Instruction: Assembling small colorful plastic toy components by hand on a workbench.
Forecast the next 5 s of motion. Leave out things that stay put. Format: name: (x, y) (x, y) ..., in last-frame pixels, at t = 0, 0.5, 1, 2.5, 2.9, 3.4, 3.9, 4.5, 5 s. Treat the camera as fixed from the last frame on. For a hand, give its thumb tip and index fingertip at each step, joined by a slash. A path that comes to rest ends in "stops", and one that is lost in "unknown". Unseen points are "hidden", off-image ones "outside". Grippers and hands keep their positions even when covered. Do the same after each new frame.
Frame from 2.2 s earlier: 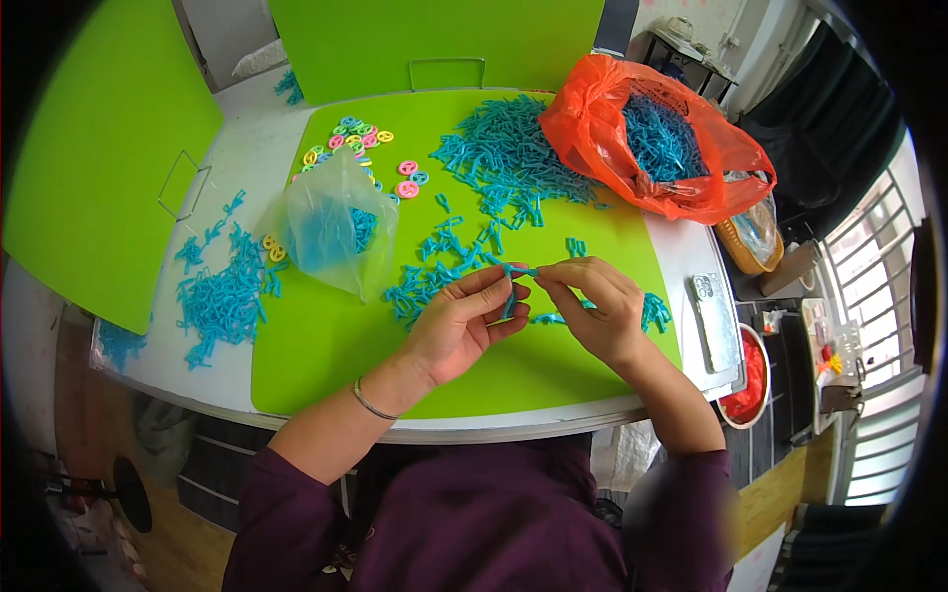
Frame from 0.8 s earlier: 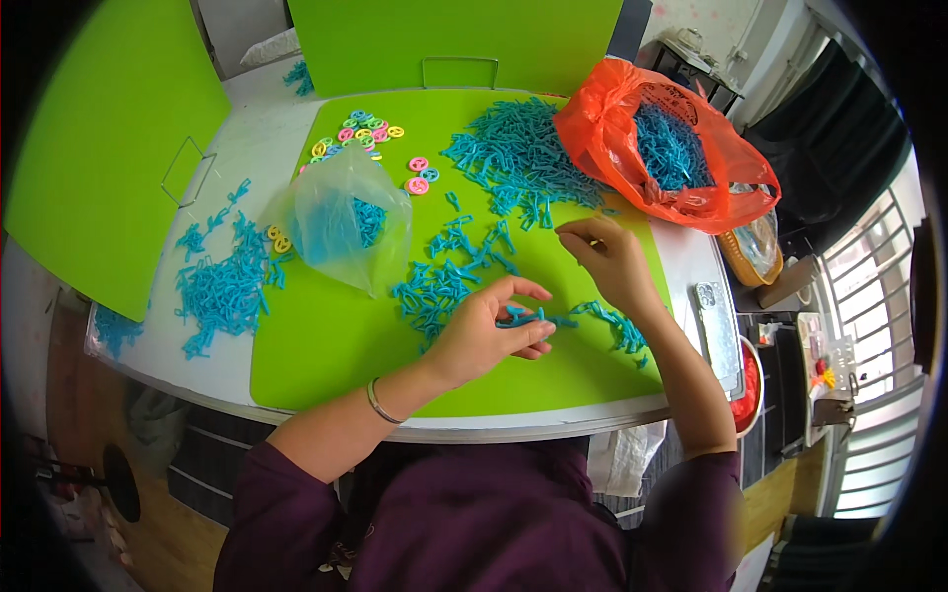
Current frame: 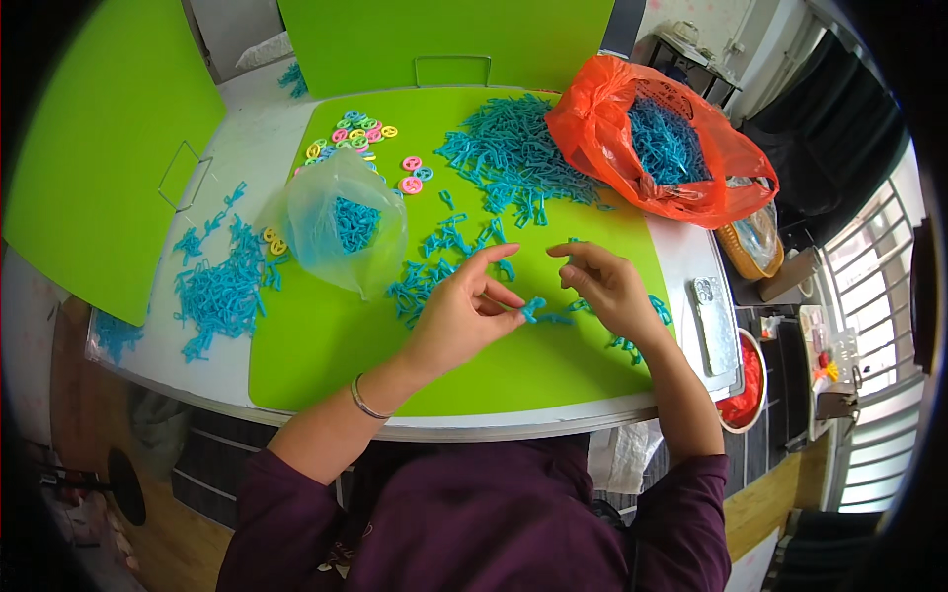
small blue plastic link: (557, 274) (549, 282) (539, 298) hidden hidden hidden hidden hidden hidden
blue plastic toy body piece: hidden hidden hidden hidden (508, 234) (535, 282) (542, 287) (534, 280) (530, 278)
small blue plastic link: hidden hidden hidden hidden (571, 253) (555, 264) (556, 270) (550, 273) (540, 272)
left hand: (519, 319)/(517, 254) (521, 305)/(513, 257) (519, 312)/(518, 277) (421, 244)/(423, 227) (495, 231)/(501, 222) (529, 287)/(541, 268) (533, 294)/(546, 275) (534, 297)/(543, 278) (533, 294)/(541, 289)
right hand: (565, 274)/(560, 257) (559, 282)/(545, 282) (543, 307)/(536, 301) (585, 251)/(589, 240) (581, 249)/(582, 241) (578, 273)/(583, 259) (575, 276)/(580, 264) (571, 283)/(576, 272) (552, 288)/(554, 272)

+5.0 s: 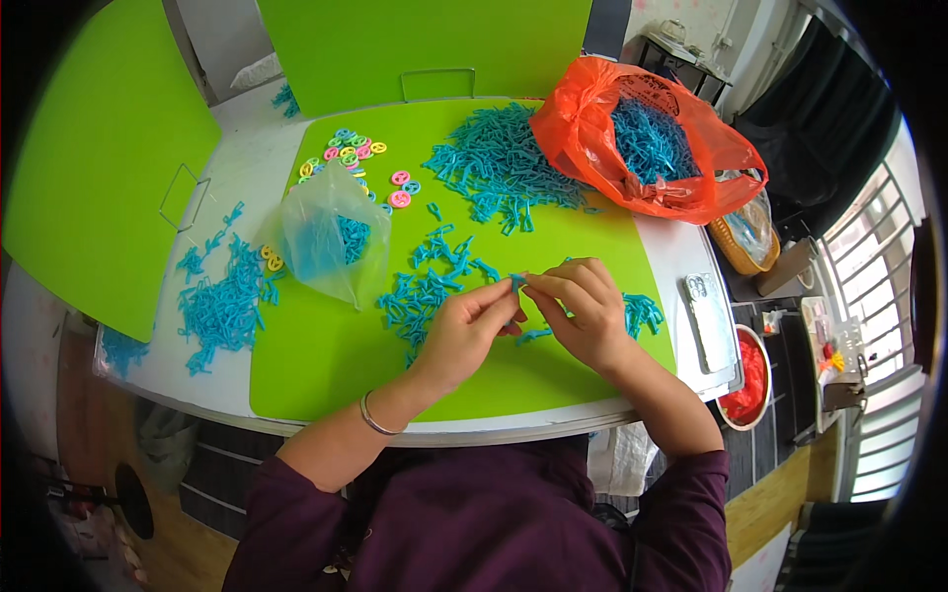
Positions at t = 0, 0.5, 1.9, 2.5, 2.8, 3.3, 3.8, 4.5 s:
blue plastic toy body piece: (515, 284) (474, 284) (523, 328) (520, 330) (527, 328) (516, 290) (516, 304) (532, 333)
small blue plastic link: hidden (513, 228) (546, 298) (528, 318) (532, 309) (535, 297) hidden hidden
left hand: (519, 299)/(528, 295) (502, 284)/(501, 276) (515, 314)/(500, 294) (513, 325)/(502, 315) (517, 321)/(503, 316) (520, 306)/(520, 294) (507, 298)/(518, 301) (528, 325)/(538, 329)
right hand: (538, 293)/(538, 277) (516, 219)/(514, 215) (551, 295)/(540, 291) (533, 318)/(534, 316) (535, 309)/(536, 307) (544, 280)/(536, 284) (546, 259)/(540, 252) (555, 265)/(545, 238)

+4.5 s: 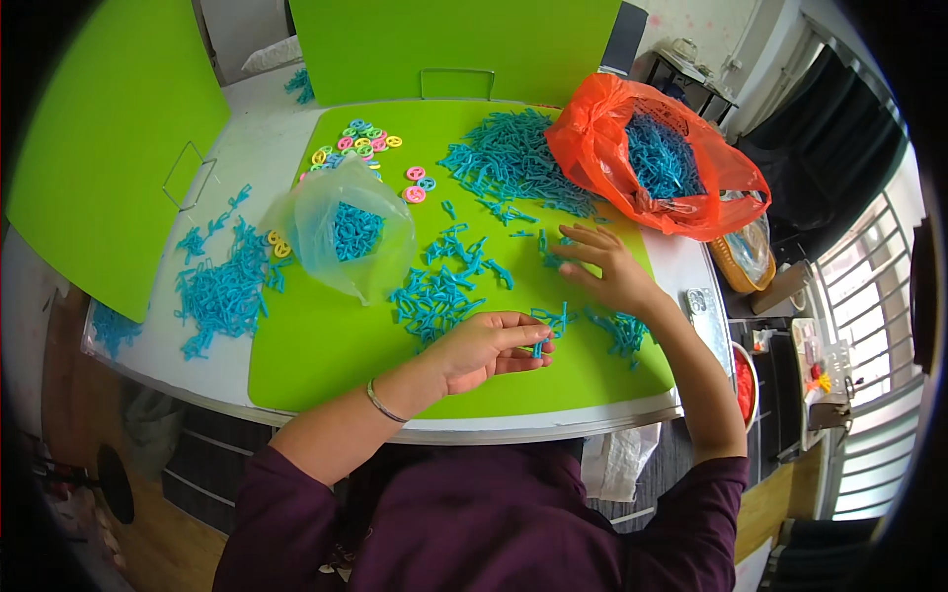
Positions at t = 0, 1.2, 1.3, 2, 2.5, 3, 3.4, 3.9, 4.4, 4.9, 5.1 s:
blue plastic toy body piece: (542, 336) (517, 298) (519, 297) (531, 296) (534, 300) (530, 300) (536, 300) hidden hidden hidden hidden
small blue plastic link: hidden (547, 280) (552, 282) (538, 301) (536, 309) (533, 307) (538, 308) hidden hidden hidden hidden
blue plastic toy body piece: hidden (604, 247) (604, 247) (604, 247) (604, 247) (604, 247) (604, 247) (574, 266) (540, 288) (530, 294) (521, 292)
left hand: (540, 328)/(548, 333) (508, 292)/(517, 291) (509, 290)/(518, 289) (517, 295)/(521, 289) (516, 305)/(517, 294) (518, 303)/(520, 297) (526, 307)/(525, 297) (368, 247)/(356, 226) (474, 304)/(470, 280) (523, 284)/(532, 286) (516, 285)/(527, 285)
right hand: (565, 272)/(557, 244) (549, 289)/(541, 279) (554, 288)/(546, 279) (544, 306)/(538, 302) (541, 313)/(537, 311) (540, 314)/(536, 312) (542, 310)/(539, 309) (606, 248)/(601, 232) (558, 295)/(548, 303) (591, 238)/(590, 225) (585, 239)/(583, 234)

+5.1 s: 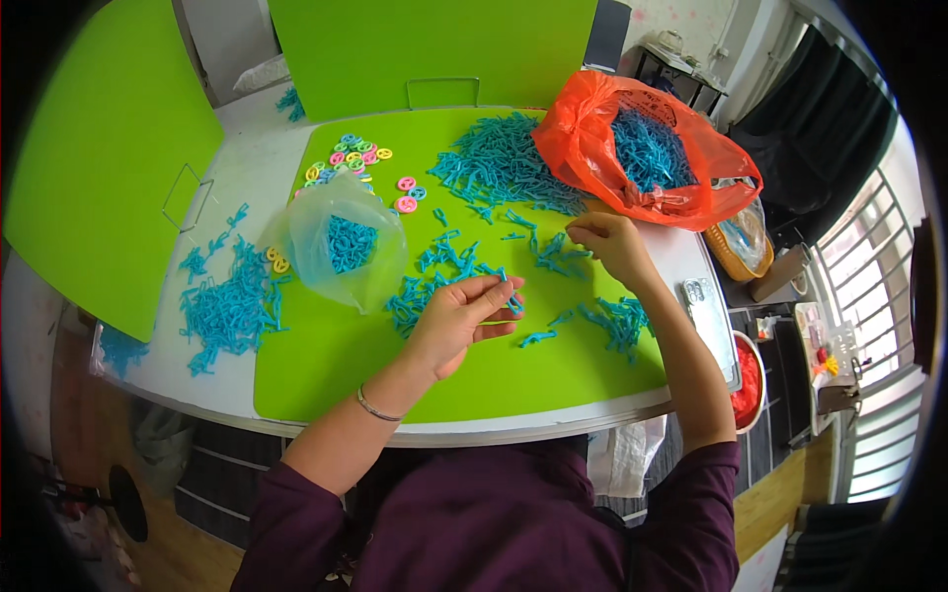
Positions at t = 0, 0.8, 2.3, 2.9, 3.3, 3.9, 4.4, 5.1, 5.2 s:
blue plastic toy body piece: (510, 293) (509, 293) (514, 294) (500, 299) (509, 308) (511, 303) (515, 313) (485, 284) (483, 287)
small blue plastic link: hidden (541, 279) (518, 303) (511, 305) hidden hidden hidden hidden hidden
small blue plastic link: hidden hidden hidden hidden (558, 244) (520, 284) (525, 293) hidden hidden
left hand: (506, 286)/(518, 285) (501, 289)/(508, 284) (507, 298)/(511, 294) (501, 280)/(514, 284) (504, 288)/(521, 300) (496, 282)/(521, 282) (513, 298)/(531, 301) (495, 276)/(510, 278) (504, 285)/(514, 283)
right hand: (575, 237)/(574, 232) (553, 278)/(544, 276) (527, 304)/(526, 303) (530, 304)/(515, 296) (546, 240)/(553, 237) (544, 292)/(539, 278) (537, 302)/(537, 290) (520, 240)/(518, 231) (518, 240)/(518, 232)

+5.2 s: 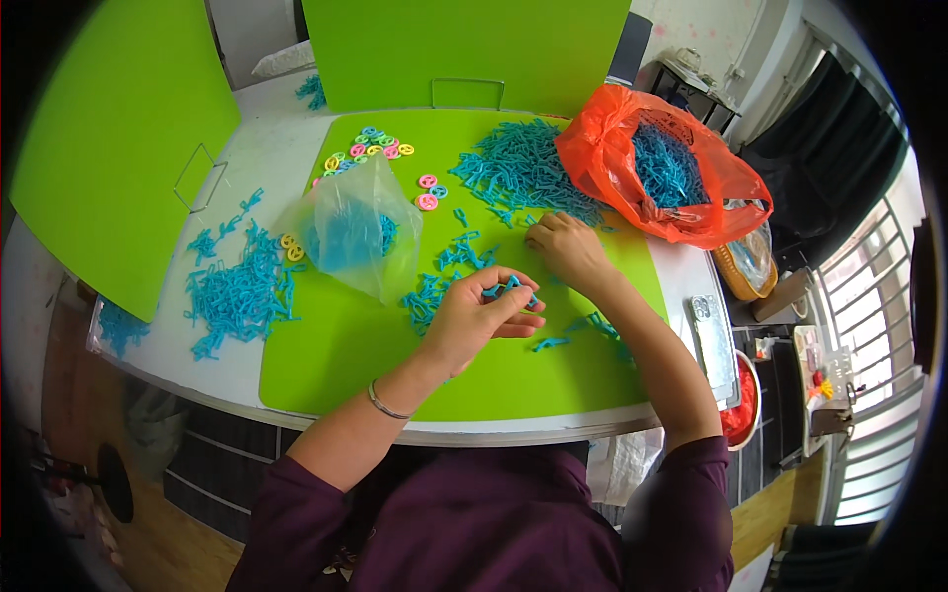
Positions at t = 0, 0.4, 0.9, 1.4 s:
blue plastic toy body piece: (505, 289) (511, 307) (529, 297) (533, 299)
left hand: (523, 288)/(532, 288) (540, 316)/(546, 311) (532, 314)/(531, 307) (525, 304)/(522, 300)
right hand: (533, 246)/(534, 238) (558, 276)/(552, 271) (556, 285)/(547, 285) (557, 284)/(549, 285)

